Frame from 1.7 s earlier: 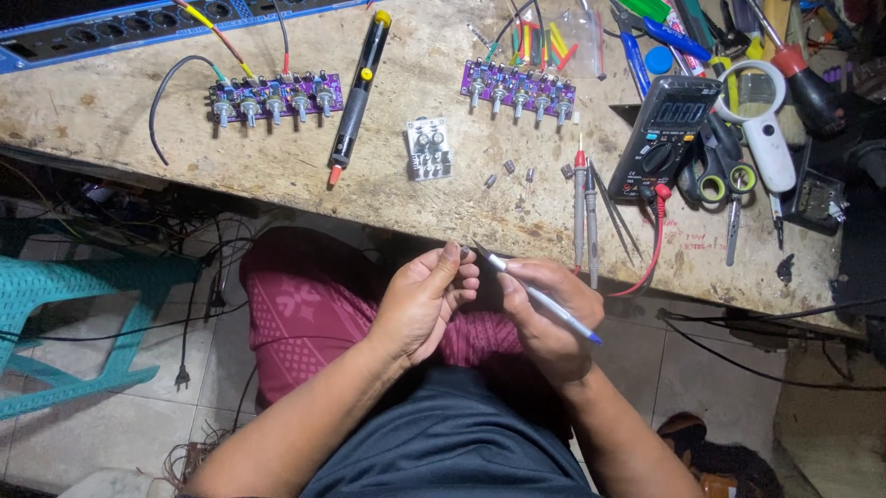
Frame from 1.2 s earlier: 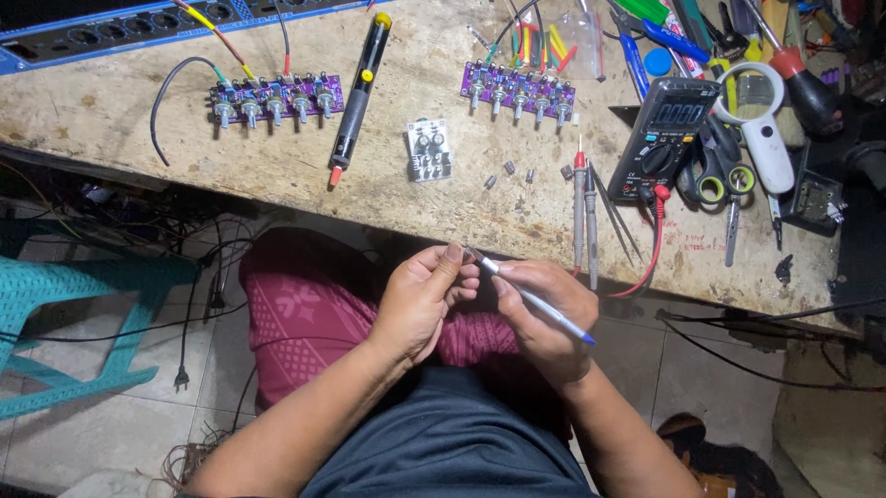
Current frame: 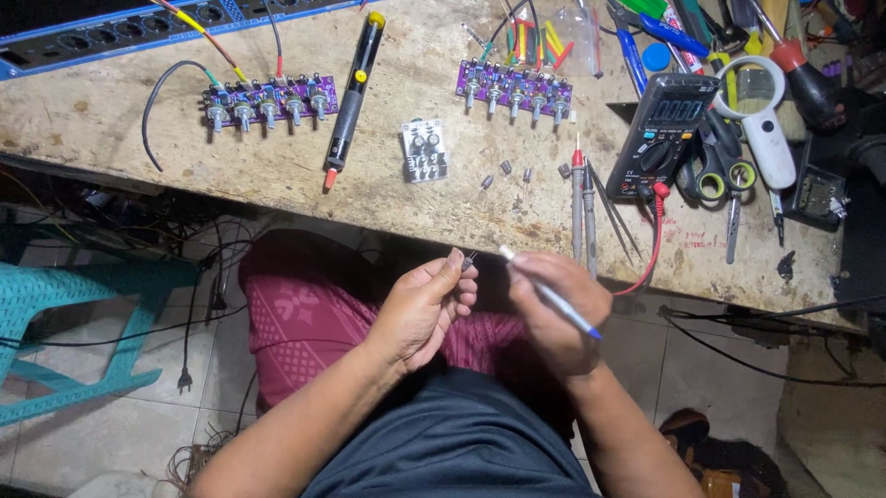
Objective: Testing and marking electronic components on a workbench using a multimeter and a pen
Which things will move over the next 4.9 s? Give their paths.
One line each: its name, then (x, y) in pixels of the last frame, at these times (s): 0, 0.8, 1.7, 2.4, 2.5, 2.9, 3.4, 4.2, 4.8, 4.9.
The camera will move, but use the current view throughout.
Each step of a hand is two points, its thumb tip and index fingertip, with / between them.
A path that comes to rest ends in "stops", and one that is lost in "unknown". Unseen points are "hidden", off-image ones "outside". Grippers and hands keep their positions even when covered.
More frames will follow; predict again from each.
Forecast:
silver craft knife with blue end: (545, 290) (602, 268) (596, 234) (579, 256) (577, 259) (581, 265) (545, 264) (514, 281) (520, 287) (530, 280)
small dark capacitor: (465, 260) hidden hidden (456, 163) stops
small dark capacitor: (505, 167) hidden hidden (509, 214) (507, 218) (504, 234) (483, 264) (460, 252) stops
left hand: (457, 252)/(475, 271) (506, 166)/(508, 164) (518, 182)/(515, 180) (508, 219)/(509, 209) (503, 220)/(504, 212) (501, 234)/(504, 229) (478, 271)/(477, 261) (459, 255)/(451, 252) stops
right hand: (511, 277)/(511, 271) (574, 251)/(581, 242) (548, 213)/(568, 207) (521, 228)/(551, 227) (519, 229)/(550, 232) (519, 240)/(550, 244) (489, 264)/(509, 263) (486, 273)/(500, 263) (493, 279)/(504, 275) (508, 270)/(517, 267)

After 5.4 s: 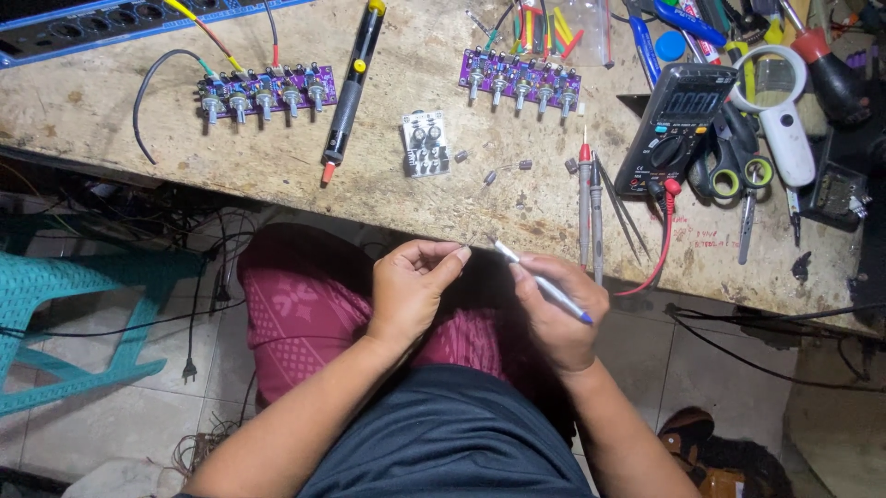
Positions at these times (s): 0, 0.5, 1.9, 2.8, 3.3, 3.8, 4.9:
right hand: (513, 269)/(521, 265) (498, 282)/(507, 276) (506, 275)/(515, 268) (498, 274)/(506, 269) (514, 268)/(522, 264) (519, 264)/(528, 263) (505, 276)/(511, 272)

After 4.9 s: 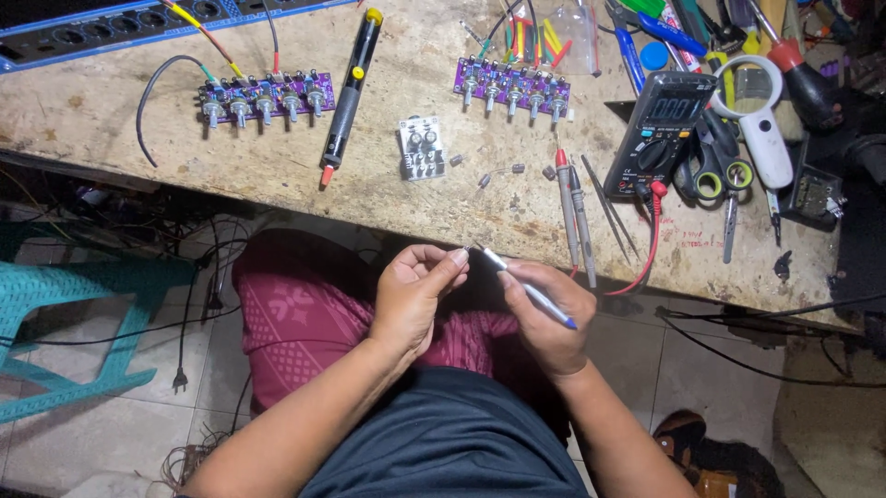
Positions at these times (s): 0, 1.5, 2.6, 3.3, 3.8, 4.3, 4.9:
silver craft knife with blue end: (525, 285) (520, 293) (526, 298) (530, 299) (539, 289) (529, 297) (542, 292)
left hand: (463, 253)/(446, 255) (459, 253)/(470, 258) stops
right hand: (499, 275)/(505, 271) (496, 286)/(503, 281) (500, 289)/(505, 286) (502, 291)/(508, 286) (515, 279)/(520, 278) (502, 289)/(508, 286) (519, 283)/(528, 278)

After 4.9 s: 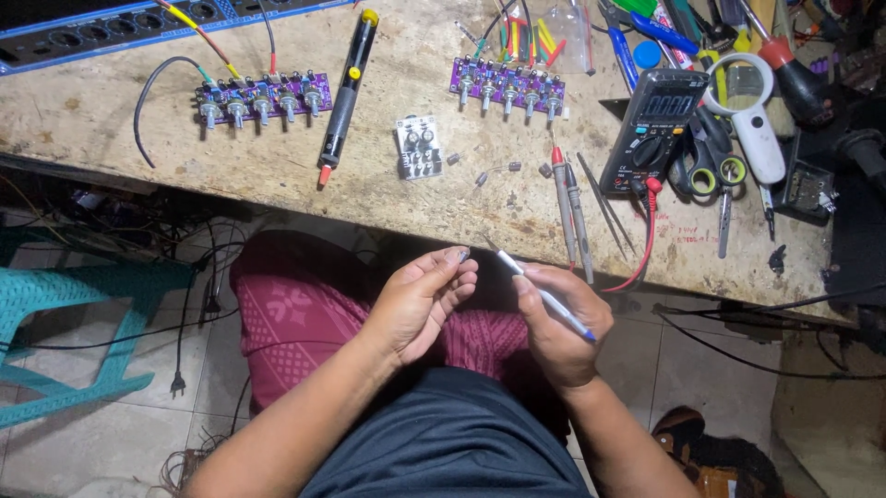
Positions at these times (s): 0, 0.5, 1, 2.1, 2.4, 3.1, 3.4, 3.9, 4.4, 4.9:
silver craft knife with blue end: (540, 289) (530, 291) (534, 286) (527, 290) (537, 289) (531, 294) (551, 284) (525, 296) (559, 276) (594, 276)
small dark capacitor: (464, 255) (466, 257) (467, 258) (461, 253) (457, 251) (460, 255) (459, 254) (460, 255) (460, 250) (462, 215)
left hand: (455, 254)/(466, 253) (458, 256)/(467, 259) (465, 261)/(469, 258) (460, 253)/(466, 255) (454, 249)/(464, 253) (452, 250)/(469, 260) (450, 248)/(468, 258) (451, 248)/(470, 267) (460, 250)/(462, 256) (497, 171)/(475, 150)
right hand: (517, 280)/(526, 275) (505, 283)/(514, 277) (508, 279)/(515, 274) (503, 277)/(508, 273) (511, 279)/(521, 276) (505, 282)/(512, 278) (527, 272)/(533, 270) (498, 285)/(505, 282) (532, 265)/(540, 263) (573, 260)/(583, 255)

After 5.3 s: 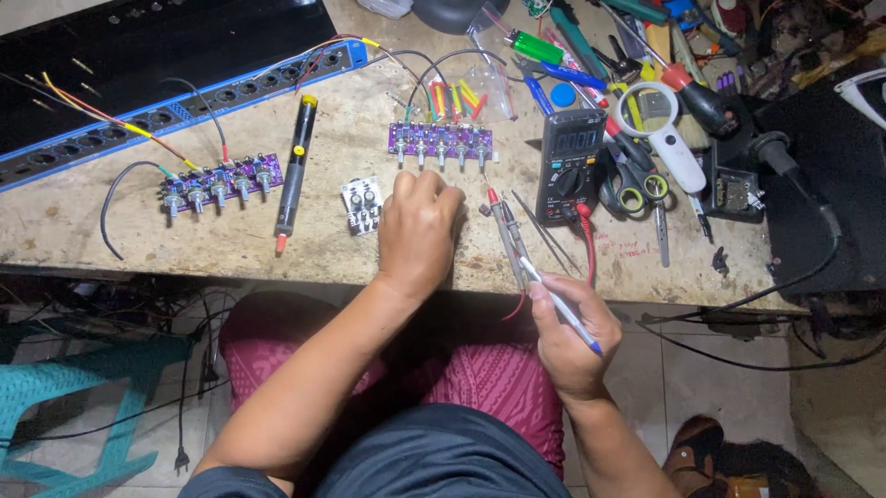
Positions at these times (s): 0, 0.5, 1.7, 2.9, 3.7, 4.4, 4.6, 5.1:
silver craft knife with blue end: (556, 300) (523, 268) (476, 312) (470, 317) (472, 320) (472, 315) stops
small dark capacitor: (411, 232) (408, 198) stops
small dark capacitor: (442, 215) (425, 225) (421, 292) (419, 289) (419, 291) (419, 291) (417, 291) (425, 290)
left hand: (458, 206)/(455, 205) (420, 239)/(423, 226) (420, 294)/(418, 290) (412, 292)/(417, 292) (422, 300)/(414, 291) stops
right hand: (534, 288)/(542, 283) (503, 255)/(500, 250) (455, 313)/(459, 304) (448, 316)/(451, 307) (449, 317)/(451, 310) (449, 312)/(451, 305) (453, 307)/(458, 301) (454, 309)/(458, 302)

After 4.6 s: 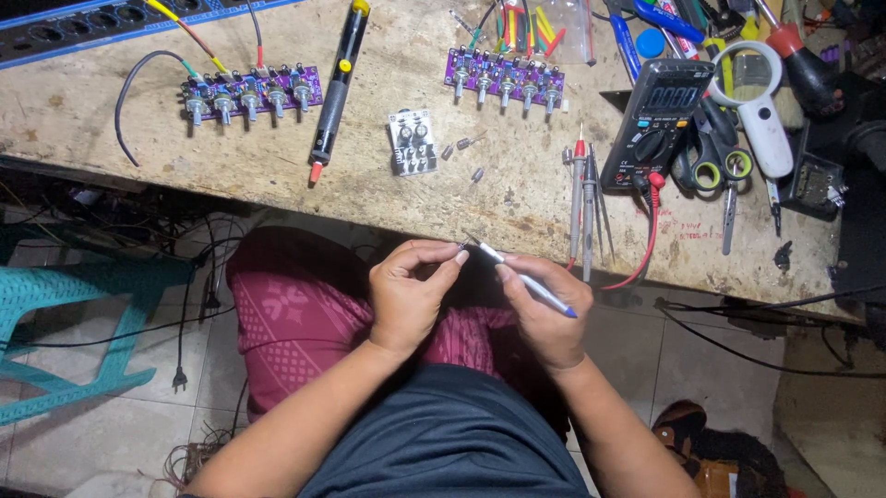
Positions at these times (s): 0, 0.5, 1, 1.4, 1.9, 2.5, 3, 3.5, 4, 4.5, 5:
silver craft knife with blue end: (523, 277) (521, 277) (525, 284) (524, 286) (529, 292) (525, 292) (529, 291) (524, 294) (538, 296) (537, 290) (529, 296)
right hand: (498, 270)/(504, 264) (497, 272)/(503, 266) (498, 275)/(505, 270) (499, 280)/(505, 271) (500, 287)/(509, 281) (498, 286)/(505, 278) (503, 285)/(509, 279) (498, 284)/(503, 279) (510, 286)/(519, 280) (511, 279)/(518, 275) (504, 286)/(510, 279)

